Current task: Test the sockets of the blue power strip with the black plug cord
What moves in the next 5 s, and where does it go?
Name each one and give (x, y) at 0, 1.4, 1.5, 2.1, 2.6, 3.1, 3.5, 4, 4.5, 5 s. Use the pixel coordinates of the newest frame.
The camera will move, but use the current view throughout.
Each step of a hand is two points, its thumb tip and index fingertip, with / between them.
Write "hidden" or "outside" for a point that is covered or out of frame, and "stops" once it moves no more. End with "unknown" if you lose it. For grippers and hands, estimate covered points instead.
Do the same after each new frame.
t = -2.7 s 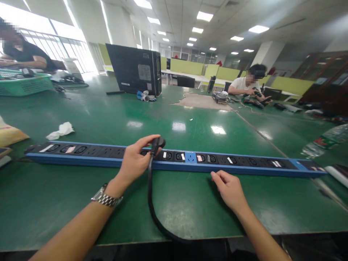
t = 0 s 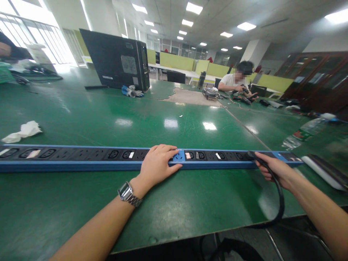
black plug with cord: (252, 156) (131, 153) (134, 155) (138, 155) (136, 152) (138, 155) (166, 150) (180, 154) (191, 135) (213, 154)
left hand: (187, 163)/(186, 150) (144, 155)/(146, 145) (146, 156)/(149, 146) (144, 155)/(154, 146) (148, 154)/(152, 144) (146, 158)/(152, 149) (175, 151)/(175, 143) (183, 157)/(188, 149) (186, 163)/(185, 138) (187, 164)/(187, 144)
right hand: (262, 149)/(266, 161) (208, 174)/(209, 185) (207, 174)/(208, 186) (206, 175)/(208, 188) (206, 176)/(208, 188) (206, 176)/(209, 188) (206, 175)/(208, 187) (205, 173)/(208, 185) (201, 133)/(196, 148) (221, 148)/(223, 162)

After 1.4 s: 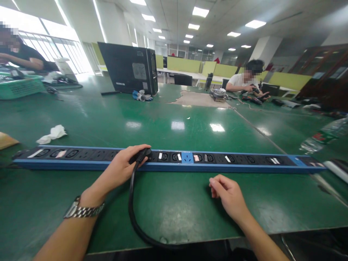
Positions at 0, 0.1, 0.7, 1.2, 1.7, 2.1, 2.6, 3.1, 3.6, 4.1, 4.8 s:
black plug with cord: (144, 154) (146, 156) (150, 156) (148, 153) (150, 156) (175, 151) (189, 156) (200, 137) (222, 156) (224, 159) (264, 157)
left hand: (155, 156)/(157, 146) (157, 157)/(160, 147) (156, 156)/(165, 148) (159, 155)/(163, 145) (157, 158)/(163, 150) (185, 152)/(184, 144) (192, 158)/(197, 151) (195, 165)/(193, 140) (196, 165)/(196, 146) stops
right hand: (217, 177)/(218, 188) (217, 177)/(218, 188) (215, 178)/(217, 191) (215, 178)/(218, 191) (215, 178)/(218, 191) (215, 177)/(218, 190) (214, 175)/(217, 187) (210, 136)/(206, 150) (230, 150)/(232, 164) (229, 152)/(233, 167) (274, 152)/(278, 165)

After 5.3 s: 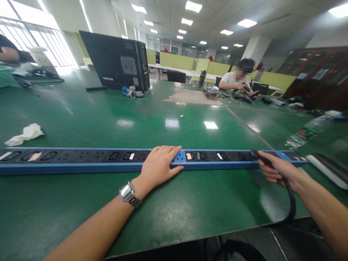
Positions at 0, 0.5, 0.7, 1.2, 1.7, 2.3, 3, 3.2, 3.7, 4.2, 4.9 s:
black plug with cord: (255, 155) (256, 154) (256, 155) (212, 152) (129, 153) (136, 153) (177, 153) (179, 155) (191, 148) (214, 155) (241, 143)
left hand: (188, 164)/(188, 146) (188, 164)/(188, 146) (188, 164)/(188, 146) (193, 165)/(195, 143) (135, 155)/(139, 142) (146, 156)/(152, 146) (183, 153)/(185, 147) (184, 156)/(188, 149) (185, 165)/(186, 142) (186, 164)/(186, 142) unknown
right hand: (262, 150)/(267, 162) (265, 148)/(270, 162) (263, 149)/(269, 164) (228, 150)/(232, 164) (197, 164)/(202, 179) (196, 166)/(202, 180) (195, 165)/(202, 180) (195, 165)/(201, 180) (201, 145)/(200, 157) (223, 150)/(227, 164) (247, 142)/(245, 152)

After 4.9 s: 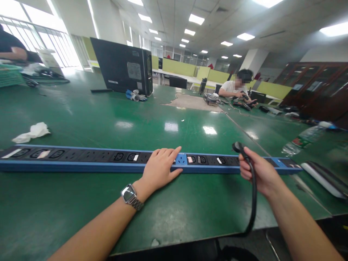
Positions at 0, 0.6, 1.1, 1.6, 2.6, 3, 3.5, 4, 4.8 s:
black plug with cord: (239, 148) (252, 161) (190, 170) (138, 156) (183, 158) (183, 157) (219, 156) (214, 158) (214, 159)
right hand: (245, 147)/(242, 156) (259, 158)/(264, 168) (201, 168)/(205, 180) (206, 178)/(210, 191) (204, 169)/(204, 183) (190, 151)/(188, 162) (226, 153)/(228, 164) (220, 157)/(224, 169) (221, 158)/(223, 169)

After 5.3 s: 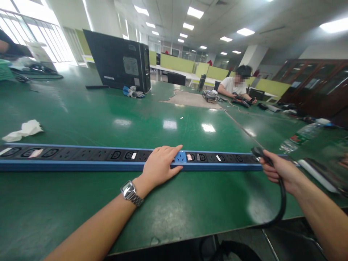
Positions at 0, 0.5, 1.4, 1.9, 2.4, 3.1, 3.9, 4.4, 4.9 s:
black plug with cord: (258, 152) (254, 157) (171, 167) (139, 156) (140, 154) (182, 154) (191, 137) (214, 155) (248, 141)
left hand: (187, 163)/(189, 144) (188, 163)/(189, 145) (184, 156)/(187, 141) (158, 156)/(158, 149) (156, 153)/(158, 137) (188, 154)/(191, 145) (188, 163)/(186, 145) (191, 165)/(186, 146) (191, 166)/(186, 147)
right hand: (267, 149)/(267, 159) (262, 151)/(266, 165) (185, 156)/(185, 164) (214, 174)/(216, 185) (212, 175)/(215, 186) (213, 172)/(215, 183) (204, 135)/(201, 149) (225, 152)/(227, 162) (255, 142)/(253, 153)

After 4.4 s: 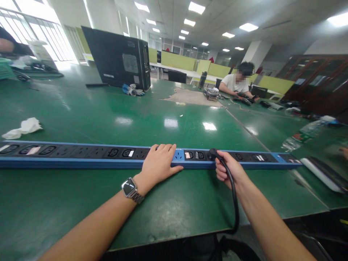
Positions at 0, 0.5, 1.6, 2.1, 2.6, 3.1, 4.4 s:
black plug with cord: (213, 154) (247, 139) (250, 156) (249, 156) (250, 156) (228, 140) (134, 154)
left hand: (189, 164)/(184, 145) (189, 164)/(184, 145) (189, 164)/(183, 145) (189, 164)/(184, 145) (189, 164)/(184, 145) (191, 164)/(190, 138) (150, 160)/(152, 145)
right hand: (223, 150)/(225, 161) (254, 141)/(252, 151) (276, 133)/(271, 146) (258, 124)/(256, 129) (254, 152)/(259, 156) (231, 139)/(232, 135) (210, 175)/(212, 184)

